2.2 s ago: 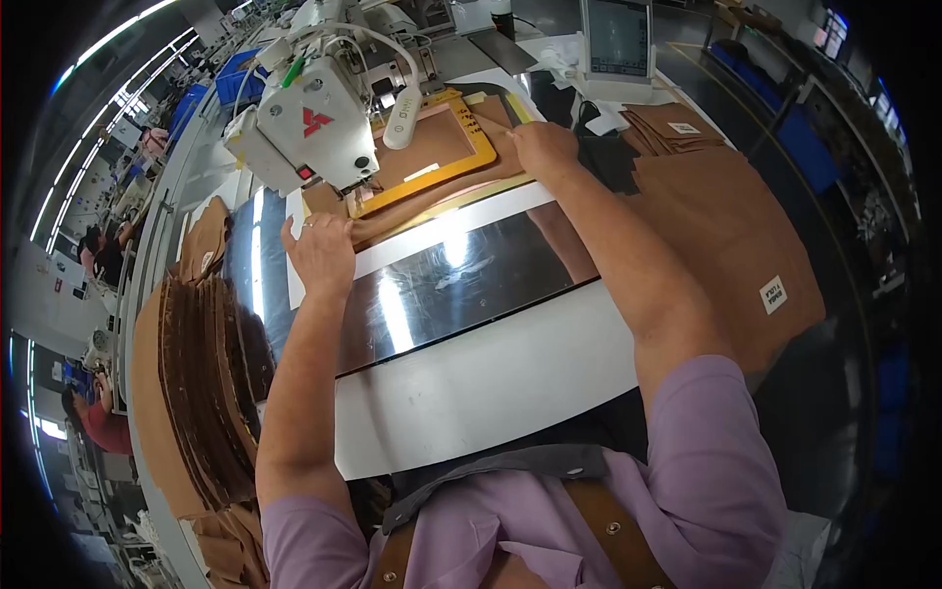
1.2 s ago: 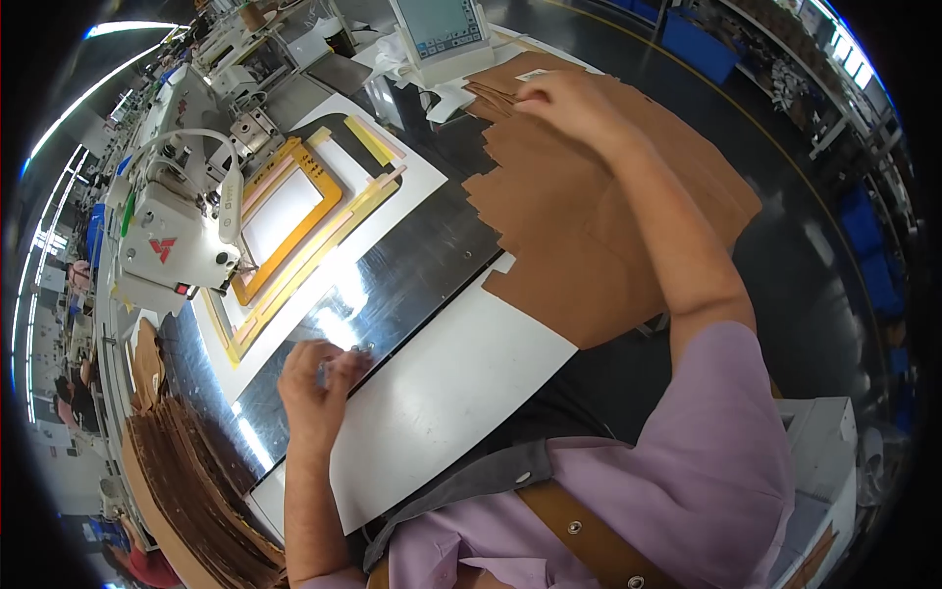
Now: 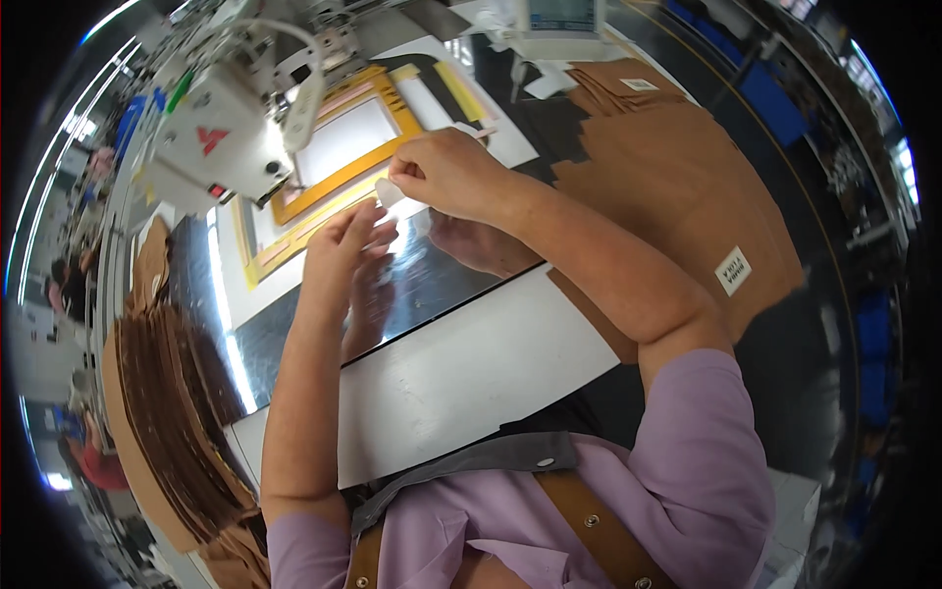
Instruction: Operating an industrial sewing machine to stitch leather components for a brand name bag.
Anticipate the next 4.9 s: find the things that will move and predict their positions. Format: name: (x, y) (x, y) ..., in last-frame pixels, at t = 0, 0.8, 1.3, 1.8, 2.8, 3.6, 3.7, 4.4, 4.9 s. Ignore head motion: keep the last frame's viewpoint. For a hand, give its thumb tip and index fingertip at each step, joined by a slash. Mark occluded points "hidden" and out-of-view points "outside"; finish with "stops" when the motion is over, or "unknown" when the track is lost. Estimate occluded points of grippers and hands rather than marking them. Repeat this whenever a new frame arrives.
large brown bag panel: (135, 442) (135, 442) (135, 442) (135, 442) (141, 450) (139, 394) (183, 383) (406, 361) (420, 304)
thin white backing sheet: (391, 196) (347, 213) (344, 160) (334, 158) stops
left hand: (368, 204)/(379, 206) (366, 252)/(325, 216) (367, 233)/(324, 208) (370, 231)/(328, 206) (149, 295)/(138, 305) (113, 386)/(119, 381) (206, 410)/(203, 399) (335, 319)/(334, 310) (286, 258)/(284, 265)
right hand: (398, 179)/(402, 175) (384, 249)/(380, 187) (391, 219)/(407, 161) (392, 221)/(412, 160) (437, 150)/(463, 114) (353, 236)/(351, 243) (340, 217)/(339, 243) (433, 287)/(432, 272) (452, 169)/(474, 173)

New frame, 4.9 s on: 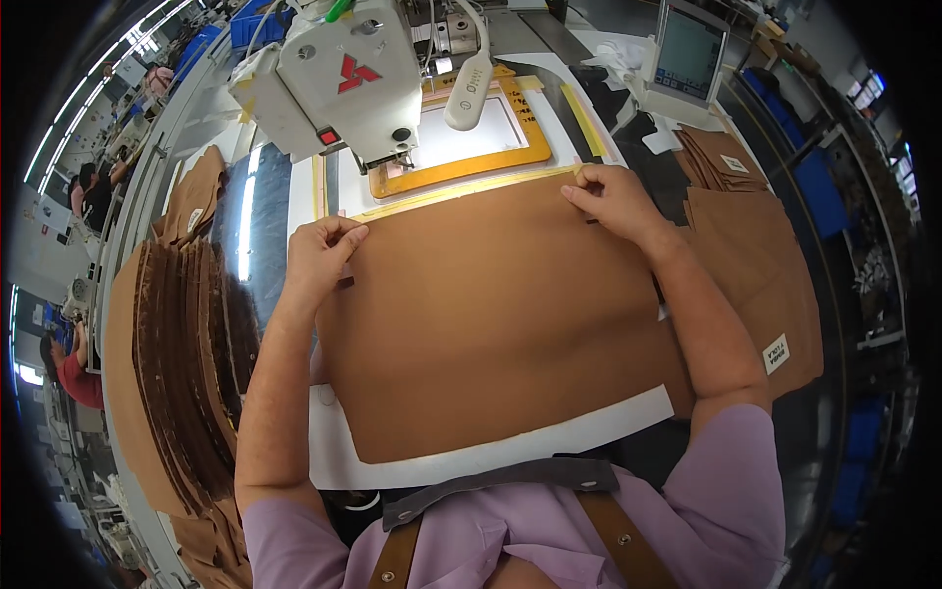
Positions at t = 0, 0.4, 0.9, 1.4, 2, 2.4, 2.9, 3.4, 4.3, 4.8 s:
large brown bag panel: (493, 317) (491, 273) (475, 206) (489, 155) (470, 157) stops
left hand: (364, 231)/(358, 238) (360, 186)/(352, 187) (352, 132)/(342, 125) (318, 181)/(311, 161) (364, 279)/(327, 226) (368, 270)/(334, 221) (365, 276)/(333, 227) (371, 278)/(334, 227) (363, 277)/(332, 229) (333, 275)/(325, 251)
right hand: (565, 195)/(582, 205) (549, 146)/(562, 156) (504, 72)/(516, 80) (562, 87)/(569, 78) (588, 207)/(598, 164) (591, 206)/(599, 161) (608, 202)/(606, 161) (610, 202)/(613, 161) (601, 205)/(603, 160) (616, 180)/(624, 157)

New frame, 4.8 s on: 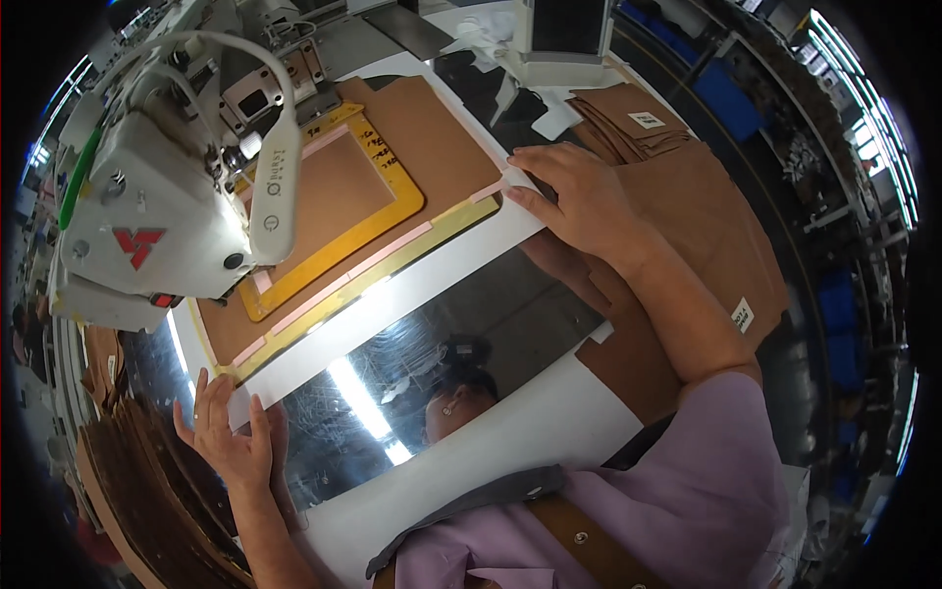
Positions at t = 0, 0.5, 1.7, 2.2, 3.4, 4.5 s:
small brown pocket piece with brand label: (633, 115) (627, 114) (398, 322) (359, 236) (333, 197) (360, 186)
left hand: (251, 401)/(233, 380) (242, 406)/(226, 386) (307, 318)/(304, 309) (218, 241)/(229, 223) (234, 216)/(232, 208) (272, 217)/(260, 209)
right hand: (516, 196)/(519, 160) (623, 136)/(628, 131) (361, 268)/(367, 262) (310, 182)/(320, 178) (366, 128)/(368, 125) (338, 153)/(342, 143)

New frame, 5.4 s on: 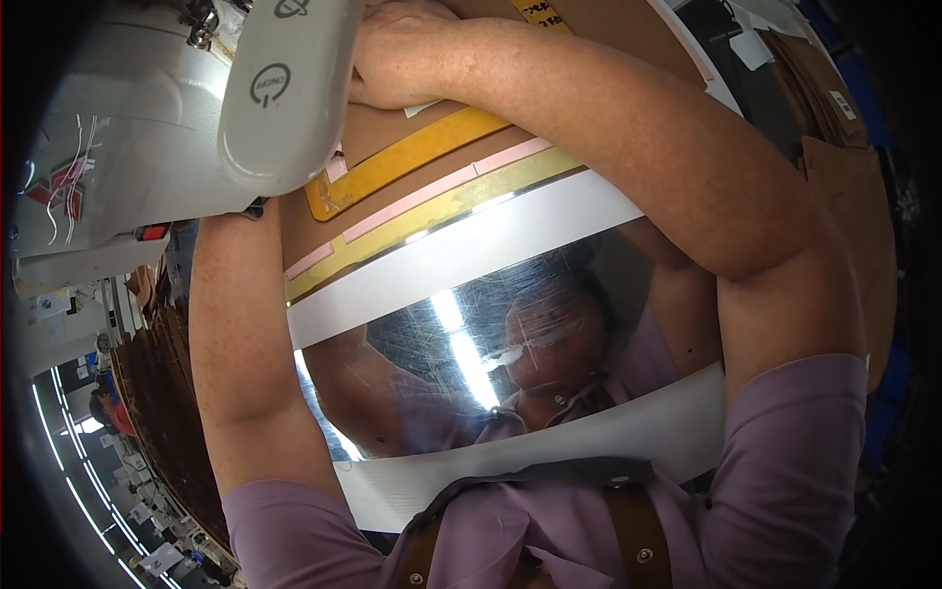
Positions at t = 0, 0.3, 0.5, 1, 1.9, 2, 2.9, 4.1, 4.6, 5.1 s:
large brown bag panel: (412, 121) (412, 121) (412, 121) (412, 121) (412, 121) (412, 121) (412, 121) (485, 197) (469, 195) (489, 188)
small brown pocket piece with brand label: (390, 122) (384, 124) (416, 113) (408, 115) (426, 90) (424, 89) (436, 95) (474, 192) (475, 195) (489, 190)
left hand: (298, 64)/(289, 63) (266, 116)/(256, 109) (327, 208)/(322, 187) (400, 199)/(370, 159) (459, 207)/(395, 147) (460, 207)/(396, 146) (455, 220)/(401, 155) (496, 374)/(447, 281) (446, 256)/(397, 183) (448, 260)/(416, 176)
right hand: (332, 83)/(335, 48) (342, 85)/(339, 53) (354, 79)/(348, 44) (343, 85)/(345, 61) (381, 108)/(360, 55) (382, 107)/(362, 55) (386, 99)/(364, 67) (439, 173)/(401, 151) (457, 213)/(438, 159) (520, 192)/(516, 104)

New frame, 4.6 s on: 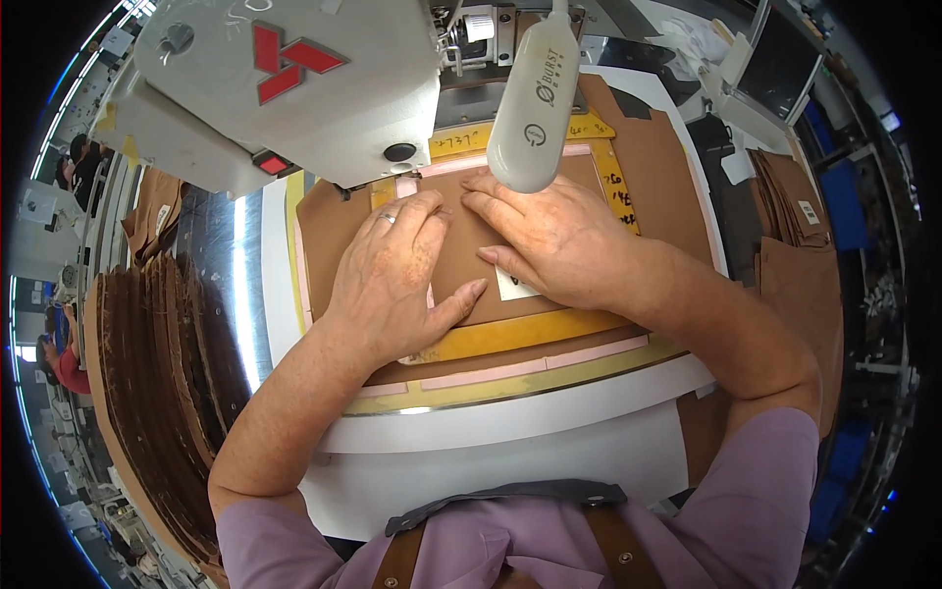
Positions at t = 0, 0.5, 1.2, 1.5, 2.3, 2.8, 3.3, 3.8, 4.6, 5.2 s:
large brown bag panel: (493, 243) (510, 241) (482, 243) (454, 252) (398, 267) (372, 273) (372, 268) (376, 253) (370, 196) (360, 186)
small brown pocket piece with brand label: (508, 243) (519, 241) (489, 243) (448, 250) (378, 266) (350, 279) (346, 273) (350, 258) (348, 198) (337, 187)
left hand: (472, 287)/(449, 217) (471, 291)/(463, 216) (433, 294)/(429, 223) (404, 299)/(391, 221) (369, 294)/(347, 207) (407, 279)/(411, 205) (418, 274)/(427, 200) (417, 257)/(421, 192) (398, 261)/(413, 221) (394, 205)/(380, 182)
right hand: (489, 254)/(484, 207) (539, 248)/(551, 180) (513, 259)/(523, 186) (487, 265)/(501, 185) (458, 264)/(459, 193) (446, 274)/(443, 209) (475, 352)/(474, 323) (476, 349)/(461, 306) (459, 262)/(447, 214) (471, 219)/(460, 169)

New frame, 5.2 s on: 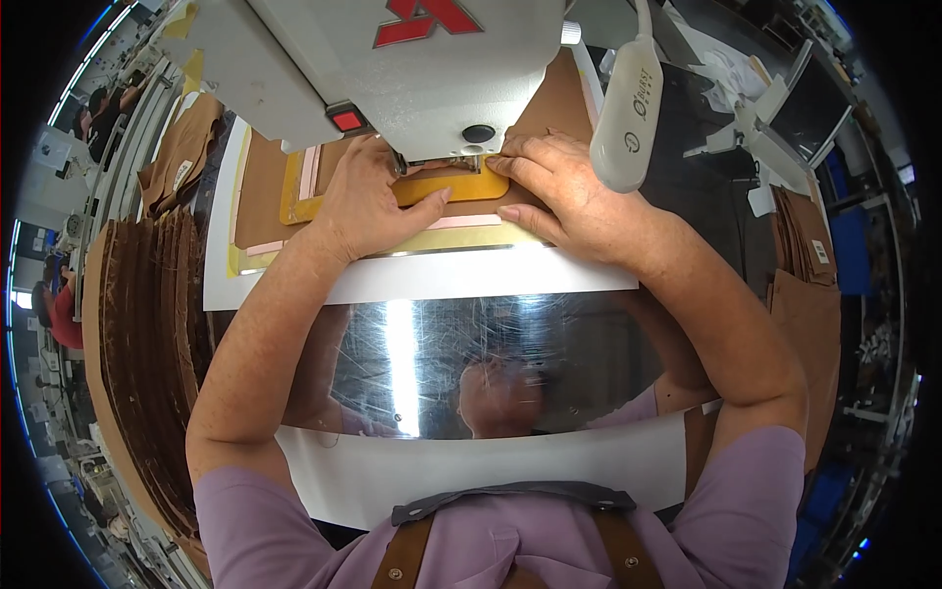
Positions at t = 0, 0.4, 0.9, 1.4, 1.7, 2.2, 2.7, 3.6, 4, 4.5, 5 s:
large brown bag panel: (405, 165) (412, 162) (445, 140) (538, 129) (547, 133) (767, 376) (785, 404) stops
small brown pocket piece with brand label: (397, 159) (419, 159) (419, 159) (551, 132) (561, 137) (798, 398) (789, 439) stops
thin white backing sheet: hidden hidden (769, 206) (769, 206) (769, 206) (769, 206) (769, 206) (750, 195) (548, 241) (536, 236) (545, 155)
left hand: (436, 189)/(423, 165) (268, 194)/(260, 178) (281, 188)/(271, 159) (394, 182)/(376, 151) (390, 194)/(373, 194) (680, 513)/(676, 503) (595, 450)/(588, 429) (496, 311)/(484, 290) (514, 217)/(509, 226) (497, 269)/(476, 208) (534, 265)/(474, 184)
right hand: (512, 214)/(507, 164) (563, 192)/(571, 147) (594, 166)/(617, 126) (669, 172)/(680, 154) (673, 165)/(672, 166) (874, 341)/(877, 324) (839, 325)/(842, 317) (748, 197)/(746, 191) (573, 270)/(580, 233) (557, 296)/(581, 218) (562, 252)/(587, 183)

